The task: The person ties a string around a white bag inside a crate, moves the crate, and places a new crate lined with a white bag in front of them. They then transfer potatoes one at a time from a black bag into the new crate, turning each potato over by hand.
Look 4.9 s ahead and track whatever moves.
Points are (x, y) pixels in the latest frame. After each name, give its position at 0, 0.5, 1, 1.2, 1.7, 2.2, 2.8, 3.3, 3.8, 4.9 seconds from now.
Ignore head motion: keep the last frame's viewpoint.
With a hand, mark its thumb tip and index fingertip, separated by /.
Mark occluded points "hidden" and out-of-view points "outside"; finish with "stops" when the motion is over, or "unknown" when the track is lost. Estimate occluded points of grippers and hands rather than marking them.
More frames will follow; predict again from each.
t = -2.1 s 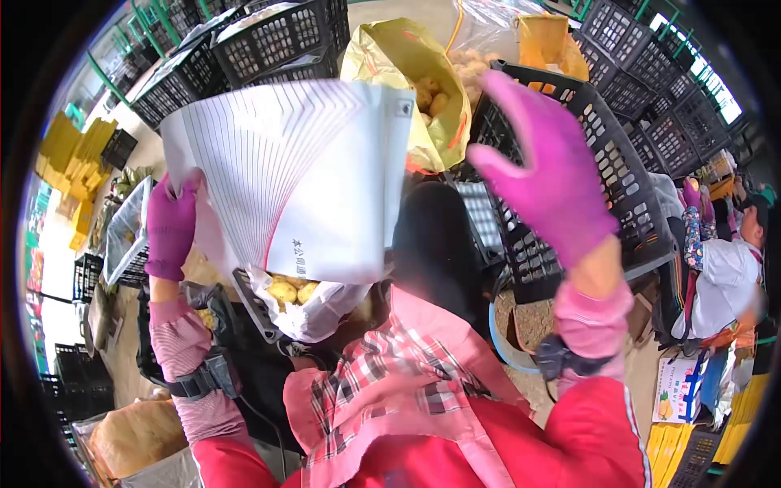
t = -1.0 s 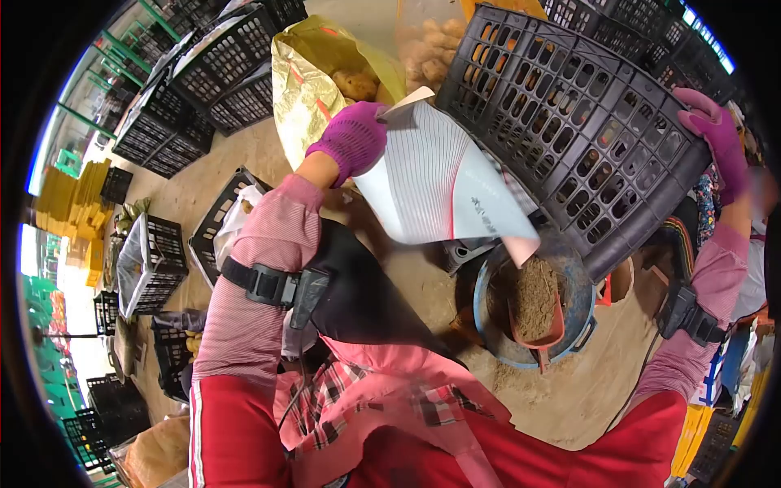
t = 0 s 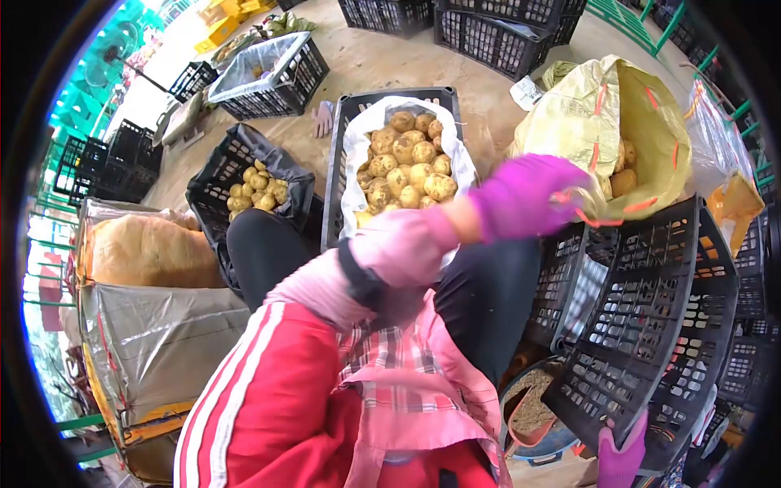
empty black plastic crate: (647, 323) (568, 282) stops
yellow potato: hidden (401, 195) (347, 207) (347, 210) (348, 207) (276, 189) hidden hidden hidden hidden
yellow potato: hidden hidden hidden hidden hidden hidden (398, 178) (300, 188) (306, 182) (249, 181)
yellow potato: hidden hidden hidden hidden hidden hidden hidden (365, 166) (365, 166) (400, 176)
left hand: (579, 209)/(586, 186) (356, 280)/(355, 251) (329, 198)/(342, 198) (333, 203)/(350, 200) (341, 209)/(346, 193) (263, 189)/(269, 178) (346, 211)/(350, 199) (313, 192)/(335, 188) (311, 187)/(331, 184) (258, 187)/(252, 181)
right hand: (615, 424)/(646, 398) (391, 193)/(410, 180) (345, 194)/(352, 190) (344, 197)/(350, 188) (363, 201)/(368, 182) (379, 165)/(380, 162) (407, 191)/(413, 166) (327, 200)/(344, 172) (343, 179)/(350, 169) (407, 173)/(419, 161)

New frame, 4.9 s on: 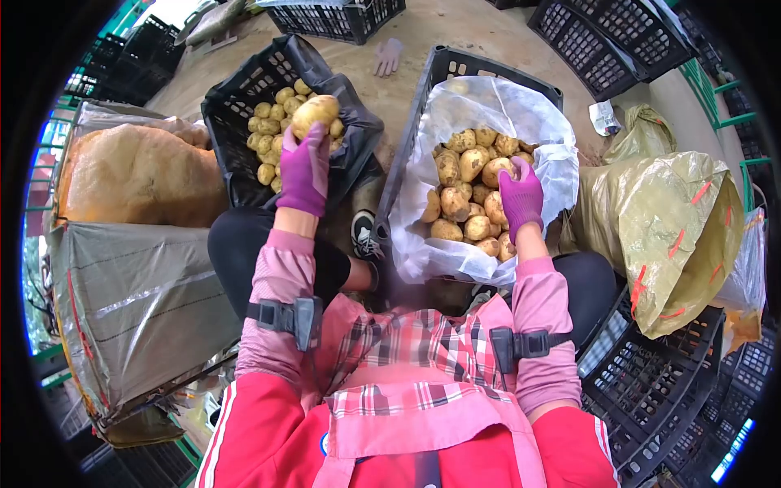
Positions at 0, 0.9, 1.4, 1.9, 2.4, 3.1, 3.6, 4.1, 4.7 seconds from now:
yellow potato: (315, 116) (276, 115) hidden hidden hidden hidden hidden hidden hidden
yellow potato: (500, 173) (442, 188) (443, 198) (287, 123) stops
yellow potato: hidden hidden hidden (473, 159) (448, 184) (441, 188) (464, 172) (303, 125) (285, 177)
yellow potato: hidden hidden hidden hidden hidden hidden (452, 201) (453, 197) (448, 184)
left hand: (317, 124)/(307, 111) (448, 217)/(426, 158) (458, 225)/(438, 166) (334, 132)/(350, 128) (456, 210)/(439, 166) (444, 189)/(434, 157) (391, 154)/(393, 150) (289, 132)/(325, 123) (431, 179)/(442, 156)
right hand: (501, 169)/(514, 159) (458, 187)/(460, 158) (455, 183)/(458, 169) (463, 158)/(488, 148) (470, 168)/(463, 159) (445, 209)/(447, 171) (493, 175)/(479, 158) (446, 211)/(457, 181) (445, 205)/(470, 158)

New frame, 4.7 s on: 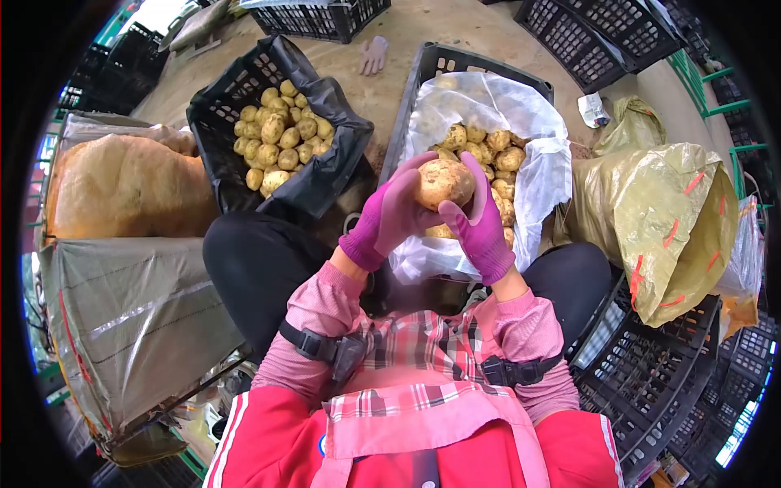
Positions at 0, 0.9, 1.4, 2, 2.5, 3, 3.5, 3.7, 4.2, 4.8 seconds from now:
yellow potato: (444, 184) (449, 204) (451, 201) (454, 196) (442, 190) (450, 195) (447, 201) (418, 189) (318, 135) (318, 135)
left hand: (427, 179)/(437, 155) (436, 178)/(452, 199) (448, 192)/(443, 179) (452, 192)/(458, 170) (433, 174)/(447, 169) (439, 180)/(437, 164) (442, 190)/(449, 189) (389, 166)/(424, 171) (253, 100)/(257, 101) (292, 144)/(281, 141)
right hand: (443, 205)/(466, 156) (463, 188)/(462, 174) (468, 182)/(464, 169) (494, 176)/(466, 173) (490, 181)/(469, 169) (442, 216)/(462, 167) (436, 222)/(456, 171) (443, 209)/(449, 174) (452, 205)/(461, 183) (428, 238)/(433, 222)

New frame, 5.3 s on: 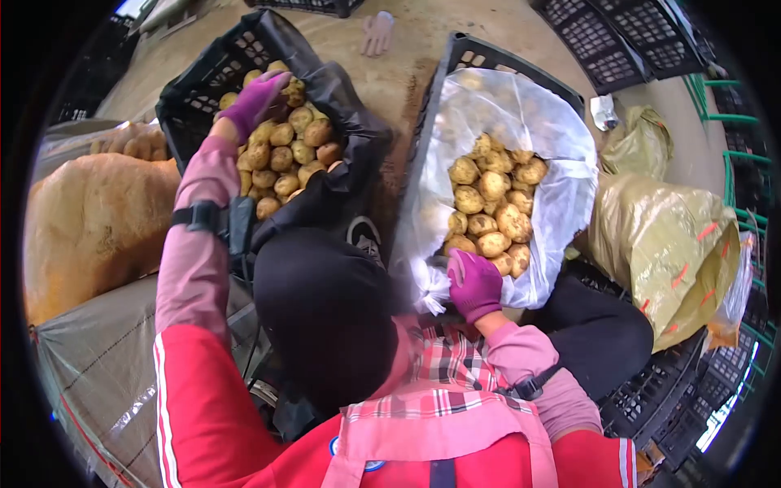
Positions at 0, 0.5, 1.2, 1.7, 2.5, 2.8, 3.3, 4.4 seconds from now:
yellow potato: hidden hidden (451, 226) (478, 275) (464, 277) (468, 284) (472, 281) (300, 180)
left hand: (288, 74)/(292, 75) (439, 296)/(455, 238) (375, 281)/(370, 265) (445, 272)/(454, 271) (465, 307)/(459, 260) (459, 306)/(459, 276) (444, 280)/(454, 273) (373, 231)/(382, 205)
right hand: (449, 264)/(453, 251) (444, 285)/(447, 270) (441, 235)/(457, 211) (473, 320)/(486, 249) (511, 290)/(479, 259) (512, 297)/(484, 264) (504, 312)/(494, 264) (507, 205)/(521, 187)

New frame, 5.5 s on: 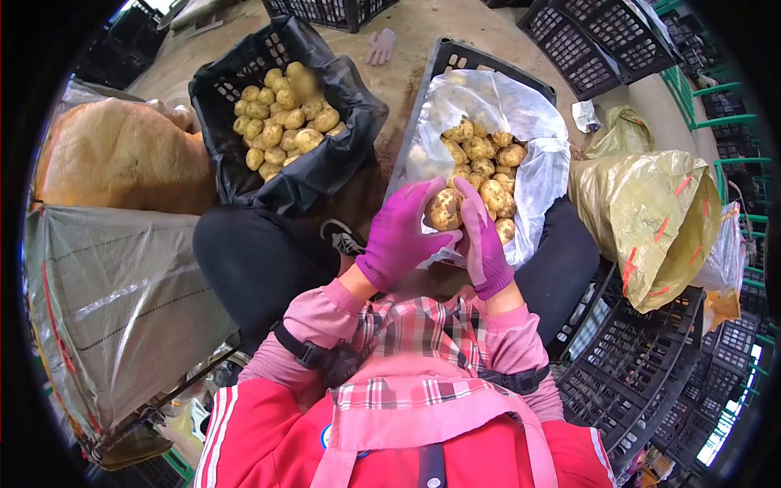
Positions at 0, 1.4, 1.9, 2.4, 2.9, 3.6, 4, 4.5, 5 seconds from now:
yellow potato: (445, 209) (443, 221) (453, 221) (456, 211) (459, 213) (270, 146) (265, 164) stops
yellow potato: hidden hidden hidden hidden hidden (477, 214) (477, 215) (433, 209) (414, 208)
yellow potato: hidden hidden hidden hidden hidden (448, 216) (448, 216) (452, 210) (459, 202)
left hand: (453, 234)/(442, 181) (433, 201)/(440, 193) (443, 210)/(453, 203) (438, 199)/(449, 192) (457, 238)/(453, 188) (304, 156)/(301, 148) (416, 191)/(420, 181) (441, 214)/(436, 186) (406, 190)/(415, 186)
right hand: (464, 202)/(456, 184) (461, 210)/(442, 203) (467, 212)/(468, 195) (461, 230)/(478, 189) (463, 221)/(478, 189) (491, 188)/(497, 177) (471, 219)/(476, 202) (451, 213)/(449, 195) (472, 198)/(459, 188)

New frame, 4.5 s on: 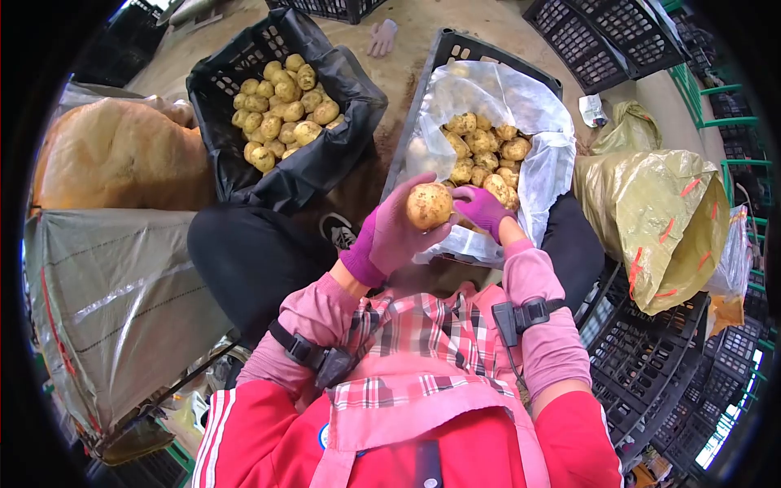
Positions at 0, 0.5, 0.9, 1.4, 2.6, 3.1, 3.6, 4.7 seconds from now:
yellow potato: (430, 206) (411, 204) (430, 258) (428, 270) (423, 266) (298, 114) hidden hidden
yellow potato: (452, 206) (458, 199) (457, 215) (454, 229) (432, 223) (290, 132) stops
yellow potato: hidden hidden hidden hidden hidden (498, 188) (466, 196) (347, 126)
left hand: (439, 212)/(434, 181) (404, 186)/(414, 182) (439, 220)/(460, 214) (432, 224)/(458, 231) (445, 237)/(437, 197) (315, 149)/(338, 146) (432, 191)/(443, 211) (320, 129)/(350, 119)
right hand: (452, 208)/(451, 190) (472, 194)/(459, 183) (473, 228)/(474, 178) (443, 224)/(464, 189) (486, 200)/(471, 194) (500, 182)/(510, 166) (467, 212)/(469, 171) (505, 200)/(504, 187)

